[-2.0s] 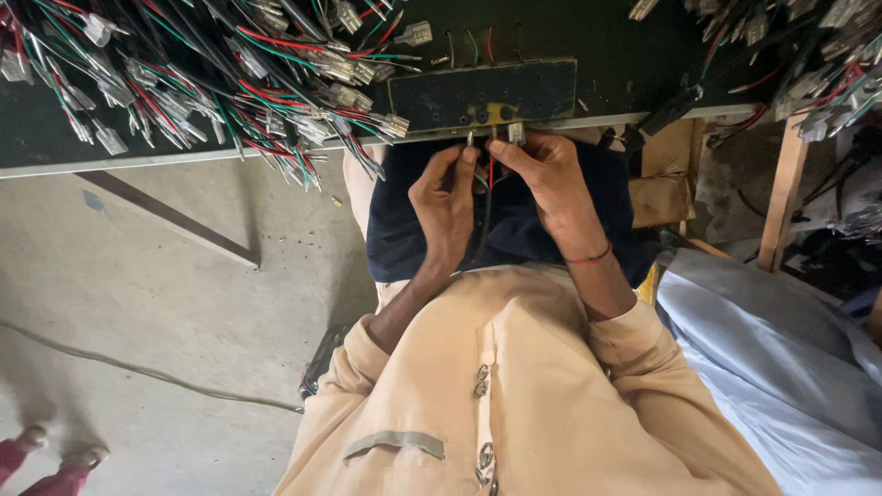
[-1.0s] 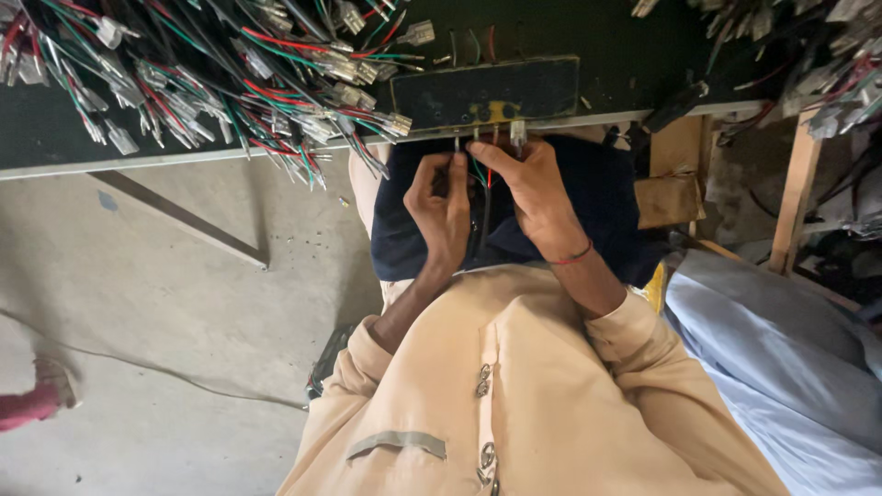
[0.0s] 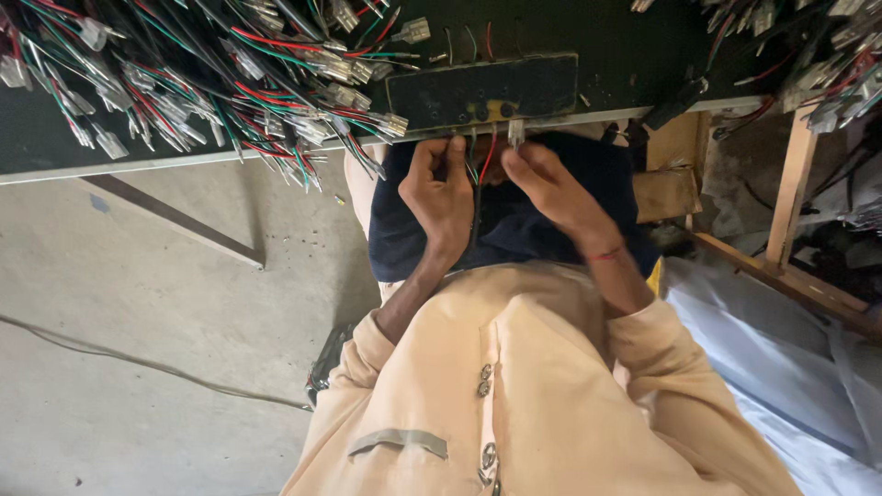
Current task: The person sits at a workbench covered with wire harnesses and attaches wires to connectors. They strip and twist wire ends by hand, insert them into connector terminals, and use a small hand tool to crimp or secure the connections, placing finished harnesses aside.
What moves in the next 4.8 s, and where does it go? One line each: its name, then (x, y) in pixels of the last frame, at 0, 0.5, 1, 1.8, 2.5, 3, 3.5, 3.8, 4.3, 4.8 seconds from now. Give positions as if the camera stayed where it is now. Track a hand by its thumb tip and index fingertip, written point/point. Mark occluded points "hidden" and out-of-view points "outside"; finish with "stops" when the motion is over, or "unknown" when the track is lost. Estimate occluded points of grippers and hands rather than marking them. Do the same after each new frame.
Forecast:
black wire harness with red and green leads: (478, 200) (476, 188) (477, 201) (469, 212) (470, 214) (472, 215) (484, 220) stops
small black test plug tool: hidden hidden (592, 195) (598, 207) (598, 218) (600, 223) (600, 218) stops
left hand: (458, 137)/(454, 148) (454, 127)/(463, 139) (558, 240)/(552, 188) (569, 227)/(552, 219) (565, 228)/(553, 221) (568, 227)/(561, 220) (581, 226)/(567, 221) (583, 223)/(567, 217) (588, 225)/(564, 222) (592, 227)/(568, 224)
right hand: (489, 155)/(469, 143) (496, 177)/(461, 146) (584, 182)/(588, 173) (598, 227)/(602, 209) (585, 228)/(603, 223) (595, 223)/(608, 239) (601, 231)/(616, 222) (598, 226)/(618, 221) (597, 225)/(610, 212) (597, 227)/(611, 213)

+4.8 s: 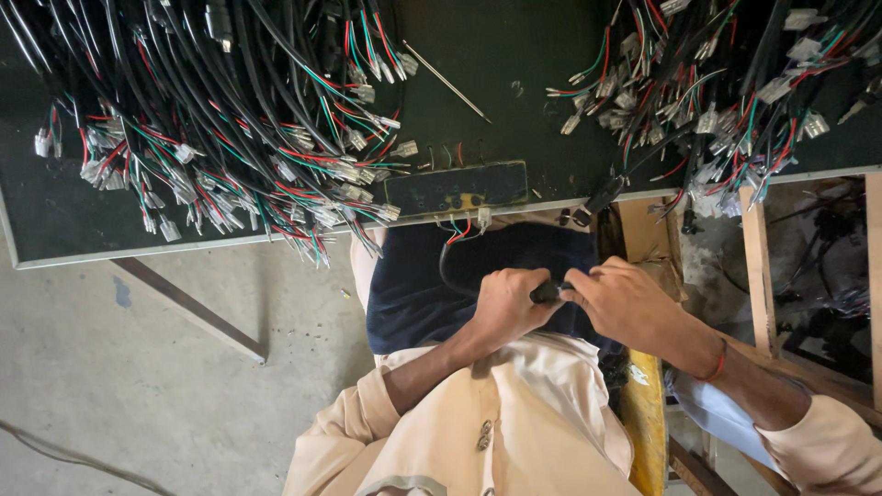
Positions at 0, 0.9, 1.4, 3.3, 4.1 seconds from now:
small black test plug tool: (568, 287) (564, 268) (561, 256) hidden hidden
left hand: (562, 298)/(541, 295) (558, 275)/(526, 286) (551, 289)/(538, 291) unknown
right hand: (567, 298)/(577, 285) (691, 252)/(684, 239) (572, 268)/(569, 247) (364, 252)/(357, 222) (583, 159)/(586, 139)

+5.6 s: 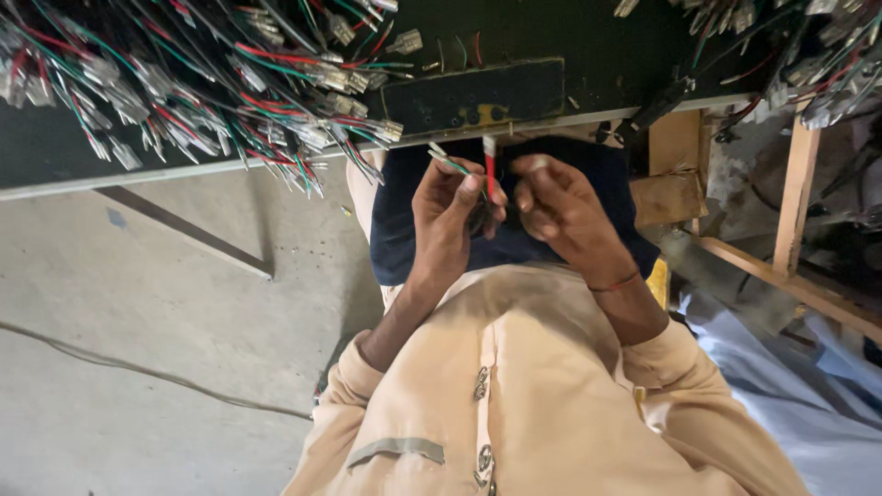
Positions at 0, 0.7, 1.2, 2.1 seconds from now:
black wire harness with red and green leads: (488, 207) (476, 205) (485, 209) (494, 189)
left hand: (475, 181)/(477, 177) (469, 169)/(462, 164) (489, 171)/(476, 161) (494, 164)/(491, 174)
right hand: (538, 169)/(520, 174) (513, 143)/(506, 160) (512, 131)/(506, 144) (506, 131)/(500, 143)

